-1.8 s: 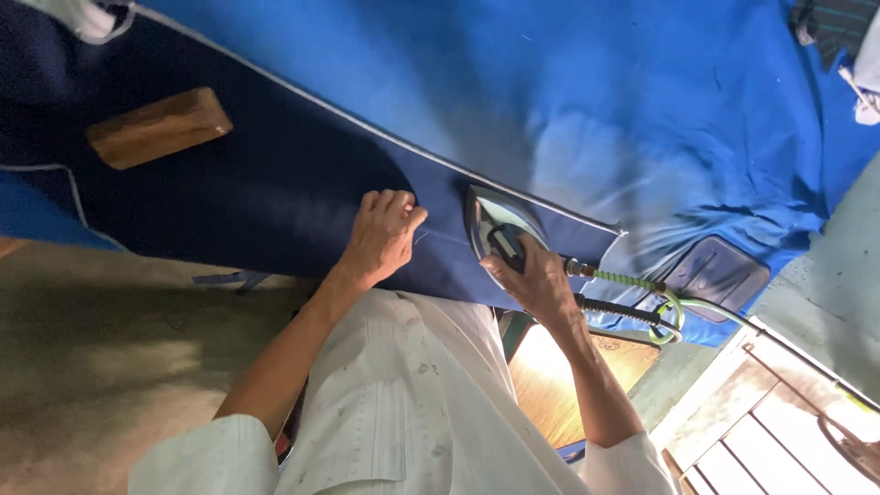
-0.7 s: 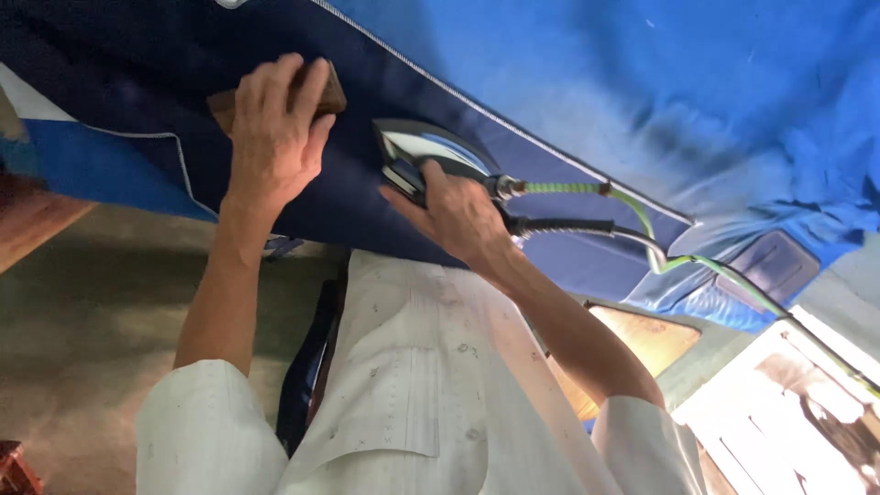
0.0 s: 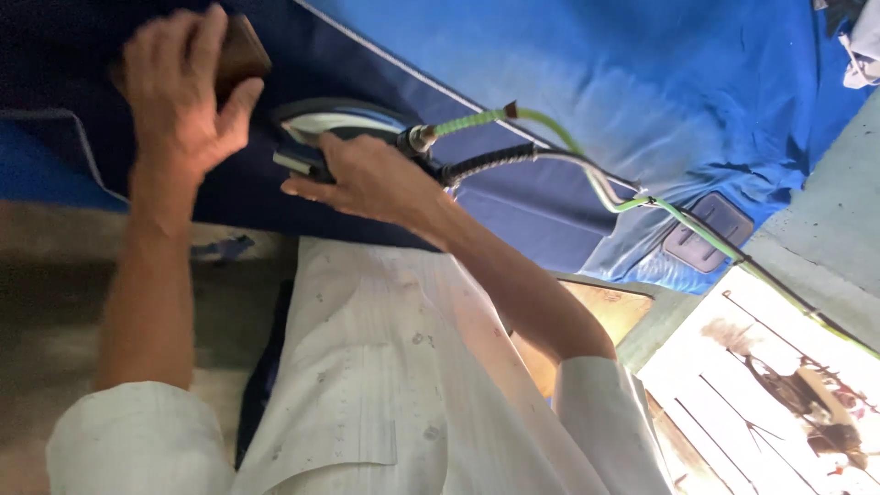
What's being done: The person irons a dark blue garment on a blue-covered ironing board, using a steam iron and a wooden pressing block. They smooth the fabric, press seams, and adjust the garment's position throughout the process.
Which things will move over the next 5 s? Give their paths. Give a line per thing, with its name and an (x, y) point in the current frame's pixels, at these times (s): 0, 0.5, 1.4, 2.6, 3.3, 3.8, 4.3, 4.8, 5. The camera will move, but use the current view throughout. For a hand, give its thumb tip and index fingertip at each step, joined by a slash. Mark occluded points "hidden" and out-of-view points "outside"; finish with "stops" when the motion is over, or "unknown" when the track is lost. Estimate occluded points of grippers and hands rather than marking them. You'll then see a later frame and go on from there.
steam iron: (351, 140) (460, 170) (398, 149) (330, 134) (427, 163) (309, 137) (509, 179) (555, 191) (513, 180)
wooden pressing block: (193, 60) (189, 61) (186, 65) (183, 58) (180, 61) (184, 62) (310, 119) (381, 132) (351, 124)
left hand: (258, 77)/(219, 13) (252, 72)/(214, 7) (254, 80)/(210, 10) (227, 61)/(198, 5) (240, 79)/(197, 6) (237, 71)/(196, 0) (364, 148)/(375, 96) (460, 166)/(442, 119) (480, 233)/(485, 218)
right hand: (287, 190)/(336, 166) (421, 208)/(463, 199) (345, 210)/(383, 174) (262, 178)/(320, 169) (386, 210)/(427, 197) (236, 192)/(303, 178) (467, 223)/(502, 213) (519, 231)/(526, 197) (473, 217)/(477, 199)

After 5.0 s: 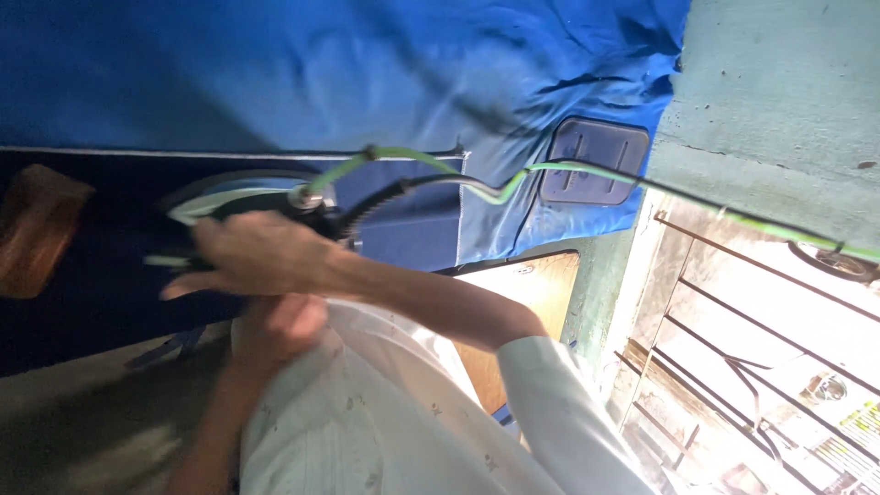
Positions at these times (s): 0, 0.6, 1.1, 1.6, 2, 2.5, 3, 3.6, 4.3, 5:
steam iron: (247, 217) (229, 239) (353, 221) (232, 235) (102, 259) (279, 243) (374, 229) (396, 226) (422, 232) (486, 245)
wooden pressing block: (38, 230) (38, 230) (38, 230) (14, 213) outside (105, 239) (211, 238) (217, 239) (285, 224) (292, 219)
left hand: (251, 286)/(244, 269) (440, 194)/(446, 176) (266, 293)/(281, 276) (76, 218)/outside (18, 215)/outside (170, 254)/(142, 206) (269, 245)/(251, 207) (278, 242)/(250, 199) (332, 233)/(324, 191) (433, 179)/(442, 185)
right hand: (178, 290)/(217, 254) (160, 319)/(200, 280) (317, 281)/(355, 244) (193, 304)/(246, 263) (38, 326)/(110, 293) (244, 313)/(284, 270) (344, 280)/(381, 252) (361, 282)/(391, 251) (384, 292)/(405, 253) (450, 289)/(475, 269)

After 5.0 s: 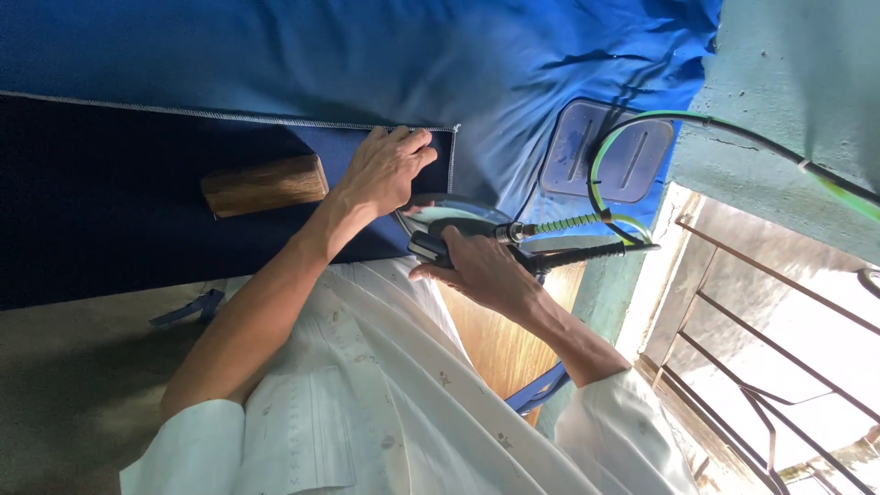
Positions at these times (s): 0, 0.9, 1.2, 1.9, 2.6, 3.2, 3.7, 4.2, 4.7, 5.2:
steam iron: (461, 231) (388, 194) (410, 211) (245, 202) (342, 197) (439, 191) (392, 201) (376, 190) (389, 194) (275, 197)
wooden pressing block: (264, 187) (246, 188) (170, 188) (40, 180) (164, 190) (194, 187) (188, 187) (24, 170) stops
left hand: (416, 158)/(428, 166) (291, 202)/(283, 156) (230, 190)/(181, 146) (89, 175)/(30, 134) (221, 200)/(187, 155) (341, 178)/(353, 171) (249, 186)/(256, 161) (254, 182)/(269, 173) (241, 157)/(260, 130) (162, 154)/(181, 123)
right hand: (413, 273)/(449, 256) (350, 241)/(385, 220) (383, 263)/(391, 219) (196, 276)/(254, 230) (291, 265)/(337, 223) (403, 215)/(445, 202) (359, 253)/(393, 226) (345, 229)/(391, 201) (356, 234)/(399, 209) (247, 242)/(293, 217)

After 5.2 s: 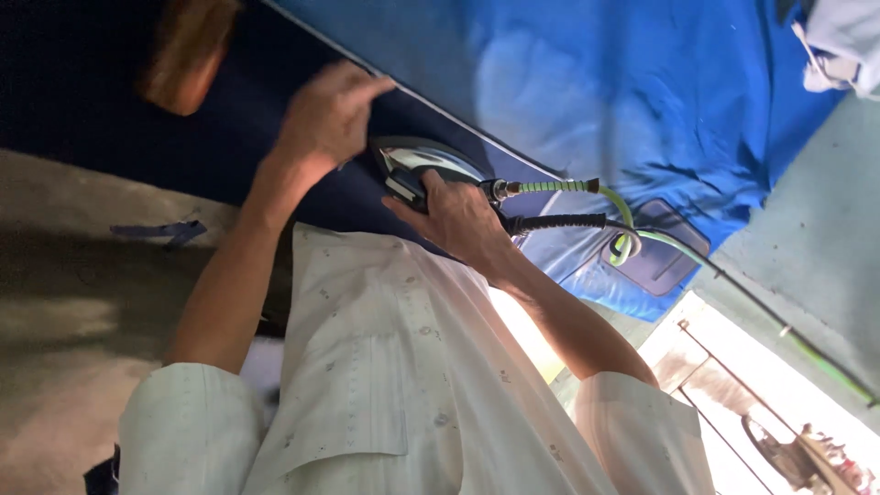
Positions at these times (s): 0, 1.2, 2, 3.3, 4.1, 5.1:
steam iron: (432, 176) (500, 214) (506, 225) (591, 284) (651, 254) (643, 260)
wooden pressing block: (190, 49) (361, 155) (344, 134) (487, 213) (497, 213) (427, 4)
dark blue trousers: (220, 117) (220, 117) (220, 117) (220, 117) (220, 117) (205, 92)
left hand: (360, 99)/(391, 81) (402, 189)/(424, 149) (394, 165)/(403, 118) (512, 238)/(539, 218) (505, 238)/(540, 218) outside
right hand: (390, 204)/(434, 199) (458, 245)/(483, 232) (470, 263)/(497, 245) (588, 272)/(591, 296) (686, 230)/(730, 248) (610, 228)/(596, 241)

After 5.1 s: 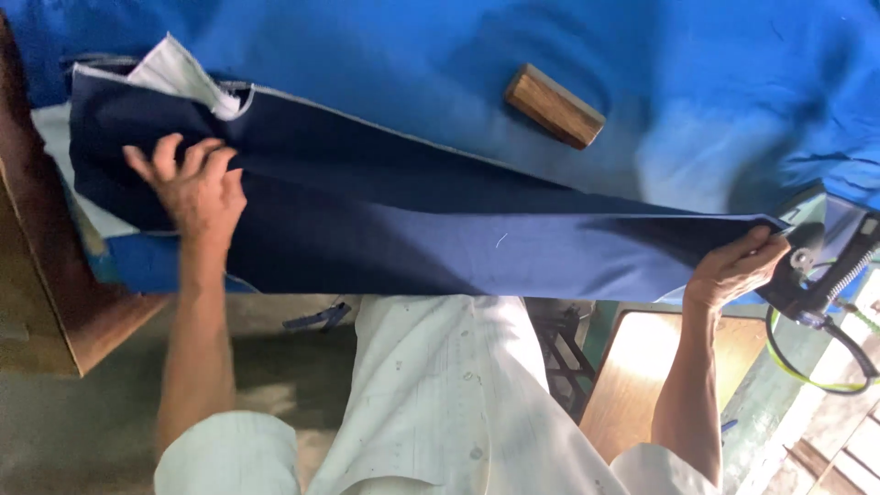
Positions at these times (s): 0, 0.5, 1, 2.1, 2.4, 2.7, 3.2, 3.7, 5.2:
steam iron: (818, 258) (818, 258) (818, 258) (597, 220) (512, 186) (429, 158) (325, 115) (322, 113) (293, 102)
wooden pressing block: (554, 106) (554, 106) (554, 106) (554, 106) (554, 106) (554, 106) (554, 106) (554, 106) (0, 45)
dark blue trousers: (385, 213) (351, 226) (365, 220) (316, 204) stops
left hand: (236, 168)/(233, 156) (227, 133)/(185, 136) (280, 122)/(280, 96) (448, 220)/(459, 190) (352, 162)/(350, 128) (298, 101)/(257, 58) (237, 43)/(211, 30) (443, 87)/(482, 29) outside
right hand: (769, 233)/(756, 247) (672, 251)/(669, 254) (714, 241)/(747, 241) (591, 256)/(606, 242) (509, 228)/(530, 216) (424, 205)/(446, 191) (292, 169)/(361, 160) (248, 137)/(324, 159) (260, 137)/(330, 142)

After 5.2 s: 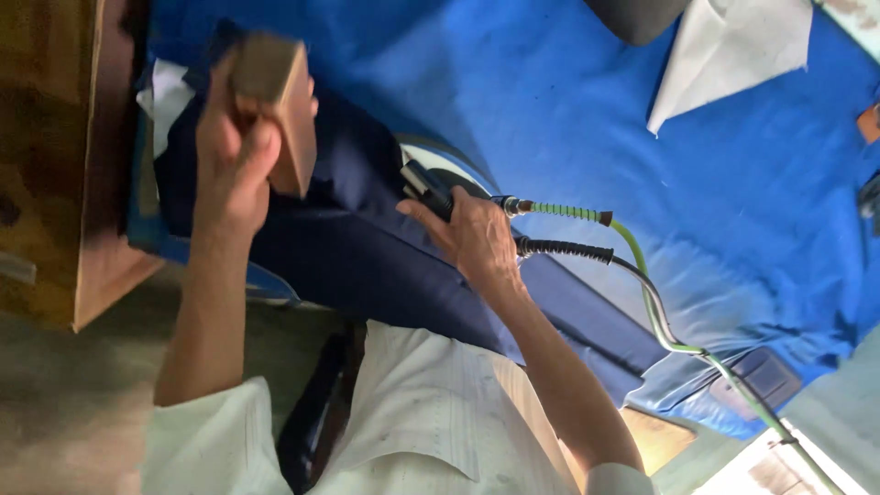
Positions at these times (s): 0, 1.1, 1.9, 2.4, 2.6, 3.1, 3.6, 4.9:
steam iron: (454, 195) (437, 178) (434, 176) (433, 177) (437, 177) (559, 281) (558, 290) (648, 338)
wooden pressing block: (275, 115) (309, 212) (321, 219) (323, 216) (323, 218) (456, 209) (463, 210) (532, 259)
left hand: (271, 138)/(265, 47) (318, 216)/(299, 168) (327, 222)/(312, 178) (335, 219)/(317, 173) (343, 223)/(319, 173) (468, 239)/(497, 222) (473, 242)/(503, 218) (535, 275)/(566, 262)
right hand: (405, 209)/(456, 226) (390, 198)/(443, 213) (397, 207)/(438, 206) (394, 199)/(438, 207) (392, 201)/(442, 211) (528, 316)/(566, 326) (517, 326)/(554, 320) (619, 362)/(645, 361)

